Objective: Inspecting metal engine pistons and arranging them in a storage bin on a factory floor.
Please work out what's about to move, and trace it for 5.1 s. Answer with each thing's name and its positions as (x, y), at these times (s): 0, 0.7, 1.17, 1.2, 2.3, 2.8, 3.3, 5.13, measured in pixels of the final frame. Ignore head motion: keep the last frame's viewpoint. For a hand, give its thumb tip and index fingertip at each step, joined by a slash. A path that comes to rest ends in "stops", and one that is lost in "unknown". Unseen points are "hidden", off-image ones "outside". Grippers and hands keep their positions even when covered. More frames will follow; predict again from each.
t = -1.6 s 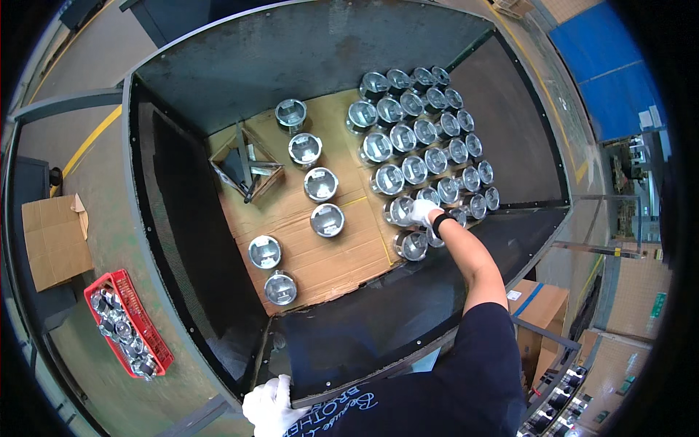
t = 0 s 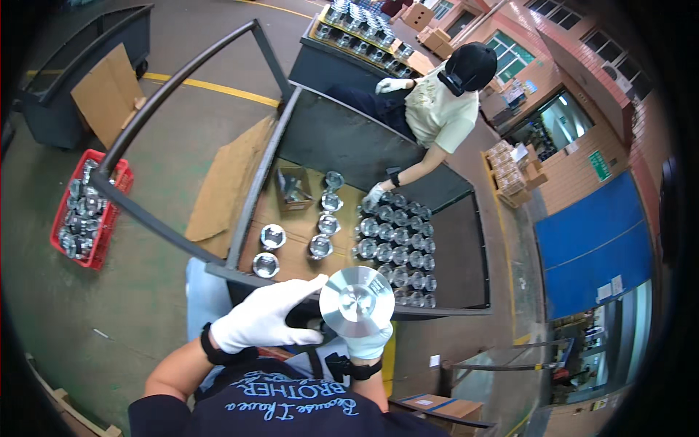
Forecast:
silver metal piston with dark skirt: (357, 302) (311, 325) (333, 324) (335, 322) (265, 295) (260, 280) (261, 277) (286, 301)
left hand: (320, 340)/(326, 281) (294, 335)/(311, 295) (309, 314)/(311, 284) (307, 309)/(309, 281) (261, 294)/(290, 302) (242, 291)/(262, 278) (254, 305)/(245, 266) (273, 285)/(280, 268)
right hand: (380, 317)/(362, 289) (379, 340)/(332, 312) (338, 304)/(315, 301) (337, 307)/(317, 301) (325, 328)/(333, 312) (296, 323)/(316, 305) (280, 327)/(301, 305) (290, 330)/(301, 308)

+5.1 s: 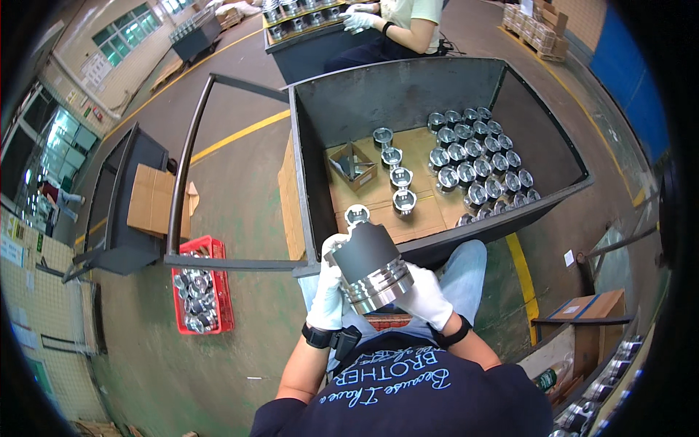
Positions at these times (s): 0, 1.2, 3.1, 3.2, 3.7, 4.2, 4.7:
silver metal piston with dark skirt: (371, 268) (376, 270) (417, 262) (430, 237) (413, 205) (410, 229) (409, 225)
left hand: (339, 260)/(348, 241) (339, 253)/(351, 229) (430, 296)/(420, 234) (409, 281)/(398, 234) (371, 276)/(363, 259) (370, 287)/(358, 266) (360, 289)/(353, 275)
right hand: (381, 293)/(382, 268) (388, 287)/(397, 258) (460, 247)/(468, 255) (467, 216)/(476, 226) (427, 210)/(427, 209) (415, 247)/(414, 248) (453, 187)/(453, 183)

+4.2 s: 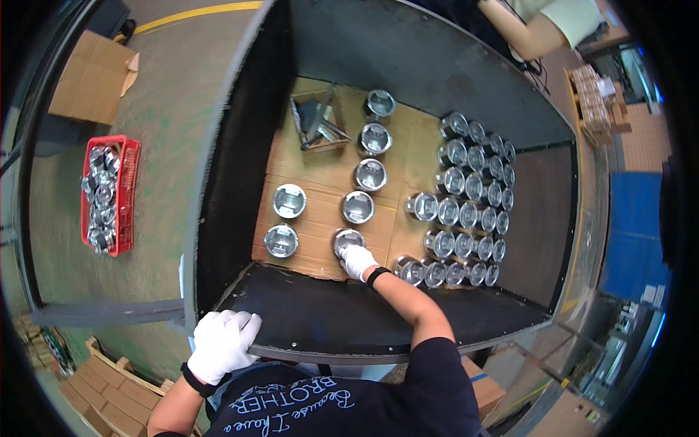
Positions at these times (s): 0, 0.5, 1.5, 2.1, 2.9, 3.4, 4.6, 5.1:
silver metal piston with dark skirt: (423, 206) (416, 203) (366, 397) (283, 423) outside (264, 424) (256, 429) outside
left hand: (262, 350)/(255, 322) (250, 347)/(247, 327) (297, 372)/(291, 322) (289, 434)/(282, 388) outside/(306, 408) (256, 357)/(285, 350) (213, 385)/(241, 359) outside/(243, 413)
right hand: (344, 256)/(343, 253) (424, 208)/(427, 201) (416, 369)/(407, 357) (346, 393)/(316, 385) (378, 400)/(338, 392) outside/(293, 422) (271, 418)/(318, 415) (321, 401)/(307, 380)

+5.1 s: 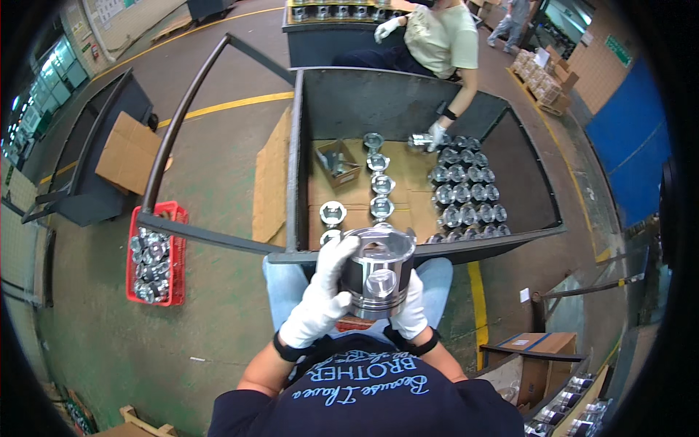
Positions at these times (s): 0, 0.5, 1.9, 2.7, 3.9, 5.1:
silver metal piston with dark skirt: (377, 272) (383, 284) (411, 272) (371, 300) (423, 246) (409, 206)
left hand: (349, 298)/(349, 238) (341, 288)/(372, 229) (378, 294)/(375, 253) (377, 303)/(375, 265) (405, 262)/(404, 227) (329, 253)/(327, 244)
right hand: (398, 269)/(383, 256) (378, 301)/(350, 296) (439, 263)/(432, 236) (383, 289)/(401, 256) (449, 254)/(444, 221) (413, 222)/(414, 218)

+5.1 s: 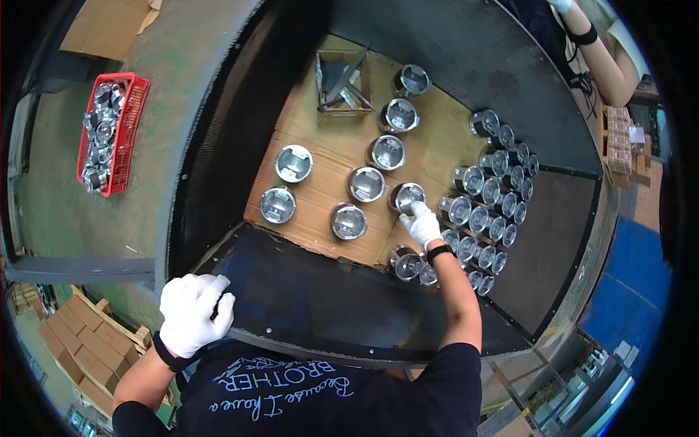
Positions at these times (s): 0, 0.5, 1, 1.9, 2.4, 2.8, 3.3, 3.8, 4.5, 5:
silver metal piston with dark skirt: (405, 263) (403, 261) (388, 252) (325, 415) outside outside outside outside outside outside
left hand: (226, 295)/(226, 285) (227, 295)/(227, 284) (232, 293)/(224, 288) (242, 358)/(243, 350) (290, 429)/(290, 419) (258, 371)/(266, 357) (247, 396)/(262, 388) (248, 379)/(265, 354) (215, 390)/(215, 347) (234, 431)/(201, 390)
right hand: (402, 218)/(407, 212) (402, 260)/(396, 262) (388, 259)/(394, 250) (376, 383)/(364, 368) (309, 376)/(302, 353) (333, 391)/(324, 380) (347, 392)/(338, 374) (278, 434)/outside (221, 402)/outside (247, 410)/(308, 436)

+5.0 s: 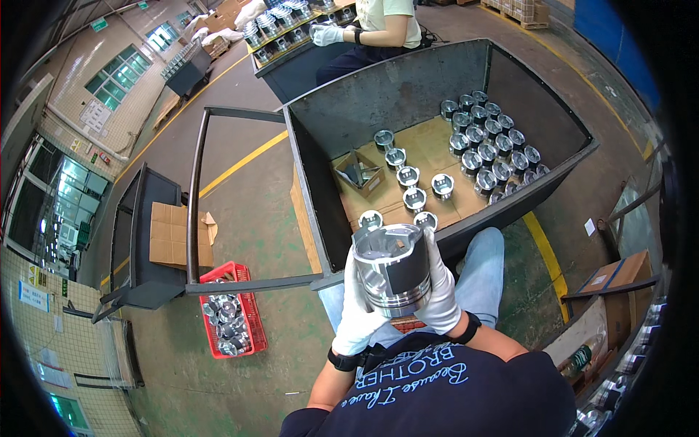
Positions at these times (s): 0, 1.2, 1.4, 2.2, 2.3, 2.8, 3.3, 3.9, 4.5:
silver metal piston with dark skirt: (392, 269) (373, 275) (369, 281) (392, 274) (399, 267) (426, 248) (426, 250) (414, 288) (409, 272)
left hand: (404, 304)/(355, 244) (324, 267)/(358, 241) (326, 261)/(365, 246) (348, 253)/(372, 237) (356, 250)/(373, 230) (343, 268)/(362, 209) (378, 276)/(375, 212) (421, 338)/(382, 251) (424, 310)/(390, 242)
right hand: (404, 280)/(430, 230) (392, 310)/(408, 250) (388, 316)/(400, 259) (404, 285)/(410, 251) (407, 272)/(413, 240) (443, 244)/(408, 245) (447, 241)/(418, 241) (422, 254)/(421, 223) (458, 243)/(446, 220)

